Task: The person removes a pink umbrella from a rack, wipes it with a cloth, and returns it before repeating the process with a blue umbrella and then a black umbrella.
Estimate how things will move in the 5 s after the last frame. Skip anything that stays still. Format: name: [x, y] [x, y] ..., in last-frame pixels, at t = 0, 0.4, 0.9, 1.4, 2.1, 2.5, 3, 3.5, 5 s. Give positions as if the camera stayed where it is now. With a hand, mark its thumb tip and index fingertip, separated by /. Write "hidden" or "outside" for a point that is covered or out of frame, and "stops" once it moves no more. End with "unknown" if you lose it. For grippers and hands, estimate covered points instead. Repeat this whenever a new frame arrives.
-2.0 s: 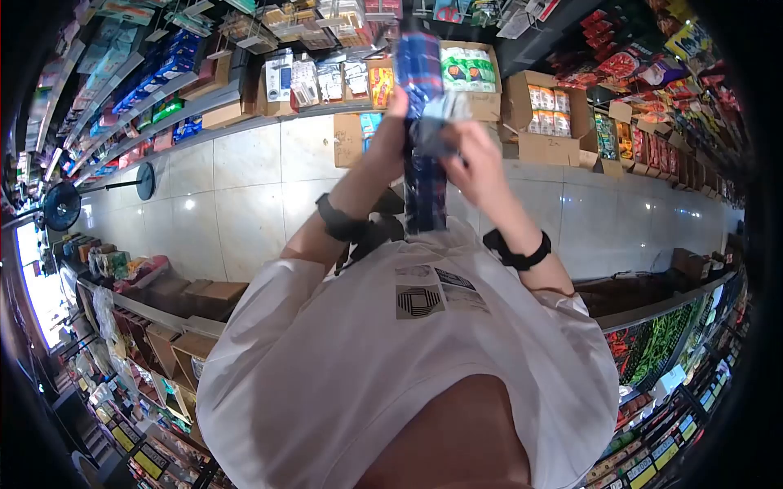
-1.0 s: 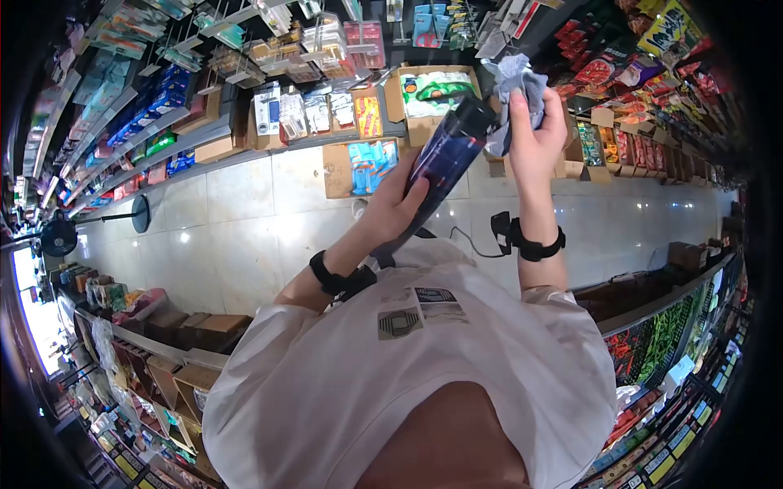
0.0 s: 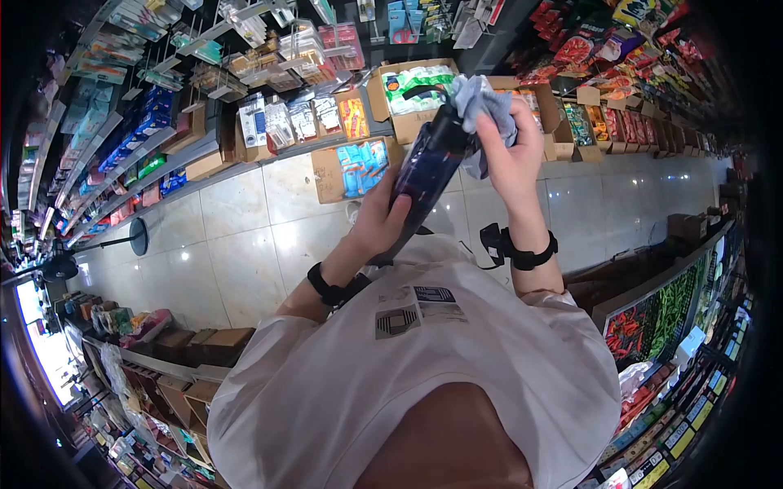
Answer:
navy and red plaid folded umbrella: [422, 180] [421, 186] [403, 176] [399, 173] [386, 187] [384, 178] [343, 145] [288, 108] [279, 86]
grey-blue cloth: [482, 116] [502, 131] [518, 133] [499, 129] [488, 160] [459, 157] [406, 108] [315, 72] [289, 61]
left hand: [408, 198]/[405, 165] [406, 207]/[404, 166] [409, 198]/[400, 150] [403, 197]/[389, 151] [395, 207]/[392, 164] [381, 195]/[370, 156] [325, 161]/[310, 138] [262, 122]/[242, 95] [241, 11]/[247, 9]
right hand: [470, 120]/[482, 109] [502, 124]/[503, 115] [515, 123]/[515, 118] [493, 125]/[496, 112] [461, 140]/[463, 142] [454, 118]/[449, 121] [376, 109]/[383, 81] [295, 57]/[301, 55] [276, 28]/[266, 22]

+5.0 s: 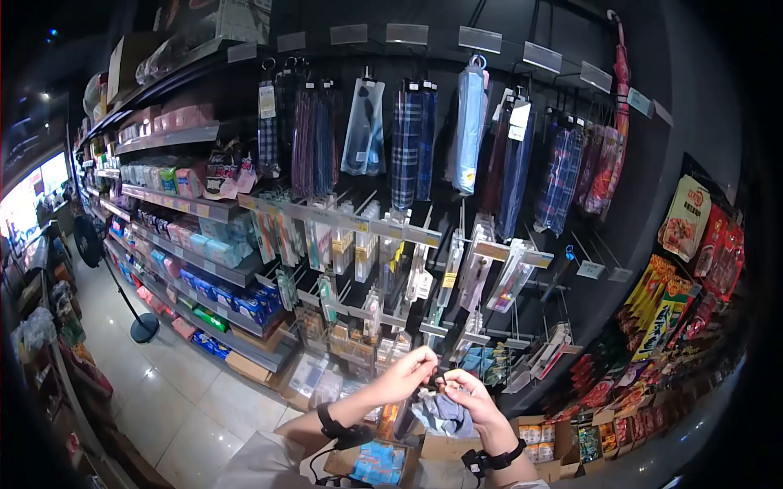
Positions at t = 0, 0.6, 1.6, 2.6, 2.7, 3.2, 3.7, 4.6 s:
navy and red plaid folded umbrella: [410, 411] [385, 225] [416, 141] [395, 148] [395, 148] [395, 148] [395, 148] hidden
grey-blue cloth: [443, 413] [406, 165] [424, 65] [409, 111] [390, 125] [380, 300] [392, 345] [348, 394]
dark folded umbrella in a translucent light-blue sleeve: [365, 128] [365, 128] [365, 128] [365, 128] [359, 123] [348, 119] [328, 213] [318, 416]
left hand: [433, 365]/[437, 367] [388, 126]/[389, 130] [411, 46]/[411, 47] [371, 123]/[346, 106] [372, 126]/[350, 111] [361, 118]/[352, 113] [326, 219]/[334, 205] [310, 420]/[316, 397]
right hand: [446, 390]/[439, 379] [406, 137]/[411, 141] [424, 49]/[433, 50] [415, 90]/[422, 85] [399, 109]/[403, 104] [395, 294]/[400, 296] [396, 344]/[413, 335] [341, 393]/[350, 383]

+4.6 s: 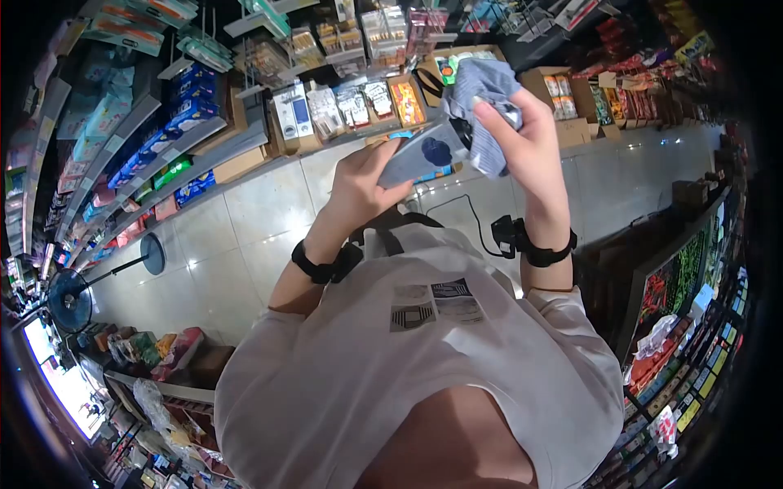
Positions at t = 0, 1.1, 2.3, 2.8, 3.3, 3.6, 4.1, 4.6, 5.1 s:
grey-blue cloth: [482, 108] [531, 198] [532, 215] [578, 193] [569, 179] [544, 182] [536, 170] [508, 186] [517, 184]
dark folded umbrella in a translucent light-blue sleeve: [409, 163] [431, 206] [454, 218] [460, 201] [473, 187] [475, 179] [488, 188] [474, 179] [497, 199]
left hand: [409, 179]/[399, 138] [426, 222]/[430, 188] [441, 234]/[455, 201] [447, 218]/[453, 182] [476, 211]/[466, 173] [461, 161]/[470, 156] [488, 186]/[485, 170] [484, 198]/[471, 157] [491, 221]/[473, 161]
right hand: [472, 112]/[468, 85] [523, 200]/[528, 179] [529, 217]/[533, 201] [581, 191]/[587, 172] [570, 174]/[572, 159] [541, 184]/[547, 169] [533, 171]/[540, 155] [489, 198]/[499, 166] [509, 180]/[496, 166]

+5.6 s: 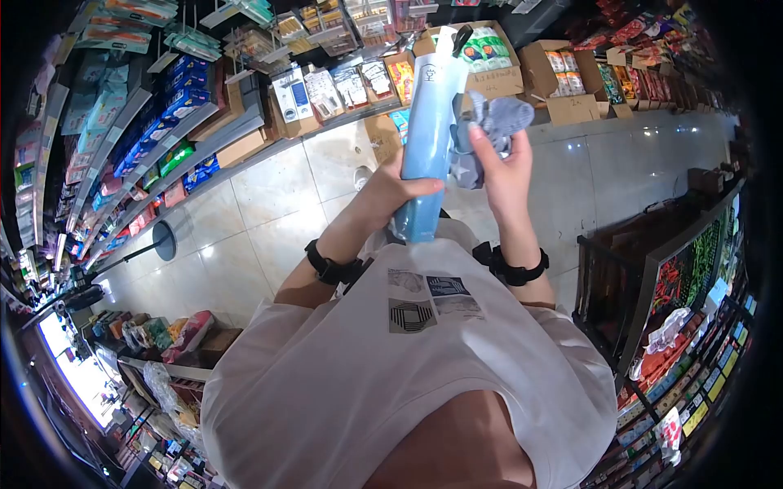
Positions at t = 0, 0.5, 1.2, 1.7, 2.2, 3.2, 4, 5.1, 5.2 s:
grey-blue cloth: [487, 132] [471, 118] [421, 168] [491, 123] [466, 144] [478, 135] [486, 148] [505, 151] [504, 151]
dark folded umbrella in a translucent light-blue sleeve: [427, 142] [420, 137] [364, 89] [414, 148] [415, 135] [387, 136] [395, 140] [400, 151] [401, 150]
left hand: [440, 187]/[436, 151] [402, 143]/[413, 137] [342, 79]/[379, 85] [415, 190]/[407, 150] [415, 164]/[397, 129] [366, 140]/[368, 118] [373, 154]/[380, 125] [384, 163]/[389, 132] [381, 163]/[391, 132]
right hand: [472, 129]/[484, 111] [465, 132]/[465, 111] [428, 180]/[416, 159] [481, 123]/[488, 104] [440, 152]/[452, 125] [468, 127]/[465, 116] [477, 146]/[471, 133] [486, 142]/[482, 134] [489, 140]/[484, 135]

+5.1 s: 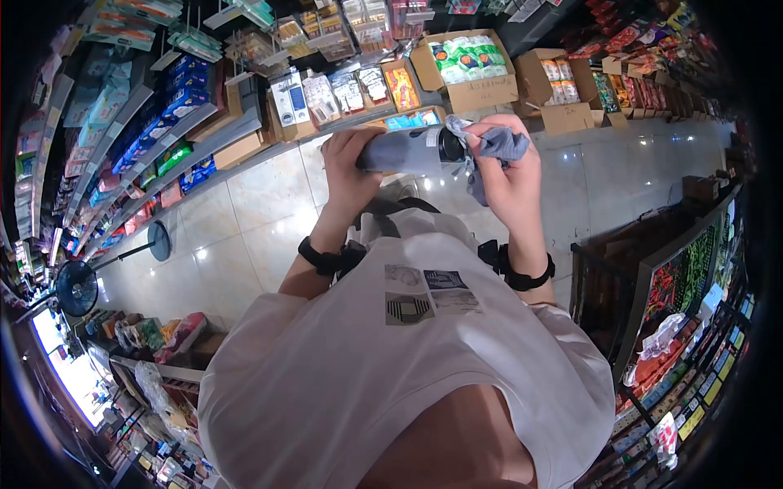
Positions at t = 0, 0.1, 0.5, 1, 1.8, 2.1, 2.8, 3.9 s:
grey-blue cloth: [491, 149] [490, 149] [496, 144] [490, 141] [534, 158] [506, 155] [492, 149] [487, 145]
dark folded umbrella in a translucent light-blue sleeve: [391, 152] [392, 150] [390, 143] [390, 141] [386, 143] [388, 143] [374, 138] [378, 139]
left hand: [376, 163]/[381, 133] [373, 163]/[383, 133] [363, 158]/[379, 128] [369, 149]/[372, 126] [366, 145]/[370, 122] [366, 147]/[371, 122] [355, 141]/[355, 119] [358, 148]/[367, 122]
right hand: [473, 140]/[469, 133] [475, 139]/[471, 134] [478, 132]/[477, 129] [486, 133]/[475, 124] [512, 149]/[513, 139] [482, 152]/[479, 139] [474, 147]/[470, 134] [474, 143]/[470, 131]

